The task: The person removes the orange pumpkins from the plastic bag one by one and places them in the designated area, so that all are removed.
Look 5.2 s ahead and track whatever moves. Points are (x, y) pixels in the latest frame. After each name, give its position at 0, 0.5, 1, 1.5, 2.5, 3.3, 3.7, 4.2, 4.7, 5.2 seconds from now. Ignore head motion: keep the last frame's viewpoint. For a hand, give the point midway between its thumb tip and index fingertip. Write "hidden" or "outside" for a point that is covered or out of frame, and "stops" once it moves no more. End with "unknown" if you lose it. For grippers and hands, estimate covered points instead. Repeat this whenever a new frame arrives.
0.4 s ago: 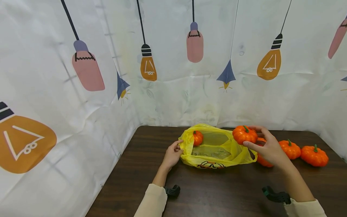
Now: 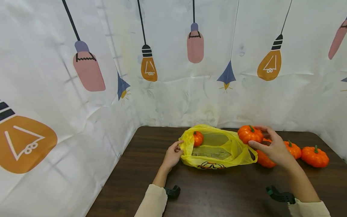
orange toy pumpkin: (250, 134) (257, 134) (267, 134) (272, 134) (286, 138) (292, 142) (294, 151) (295, 159) (293, 163) (291, 162)
right hand: (250, 135) (257, 134) (267, 134) (272, 134) (285, 136) (292, 140) (294, 149) (297, 158) (293, 161) (292, 159)

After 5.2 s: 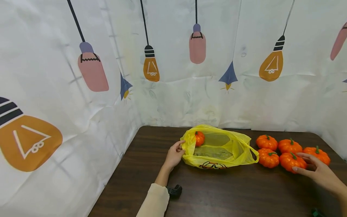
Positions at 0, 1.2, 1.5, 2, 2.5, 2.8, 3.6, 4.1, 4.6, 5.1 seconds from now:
right hand: (294, 159) (291, 161) (291, 161) (292, 161) (290, 160) (297, 156) (258, 152) (230, 161) (209, 149) (198, 141)

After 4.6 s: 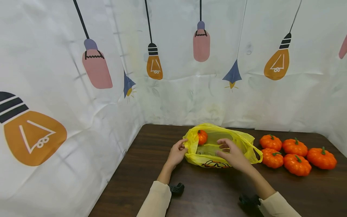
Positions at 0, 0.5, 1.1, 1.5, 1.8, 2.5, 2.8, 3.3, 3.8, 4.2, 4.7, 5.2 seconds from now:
orange toy pumpkin: (201, 137) (201, 137) (202, 136) (201, 137) (202, 138) (208, 143) (211, 144) (215, 145) (219, 147) (223, 150) (225, 154) (230, 161)
right hand: (212, 148) (201, 140) (197, 137) (198, 138) (200, 138) (208, 145) (210, 144) (214, 145) (219, 148) (223, 151) (225, 155) (230, 162)

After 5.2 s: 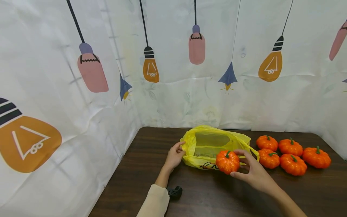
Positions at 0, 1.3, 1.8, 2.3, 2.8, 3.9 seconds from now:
orange toy pumpkin: (228, 162) (256, 173) (267, 176) (271, 177) stops
right hand: (228, 163) (259, 174) (269, 177) (274, 177) stops

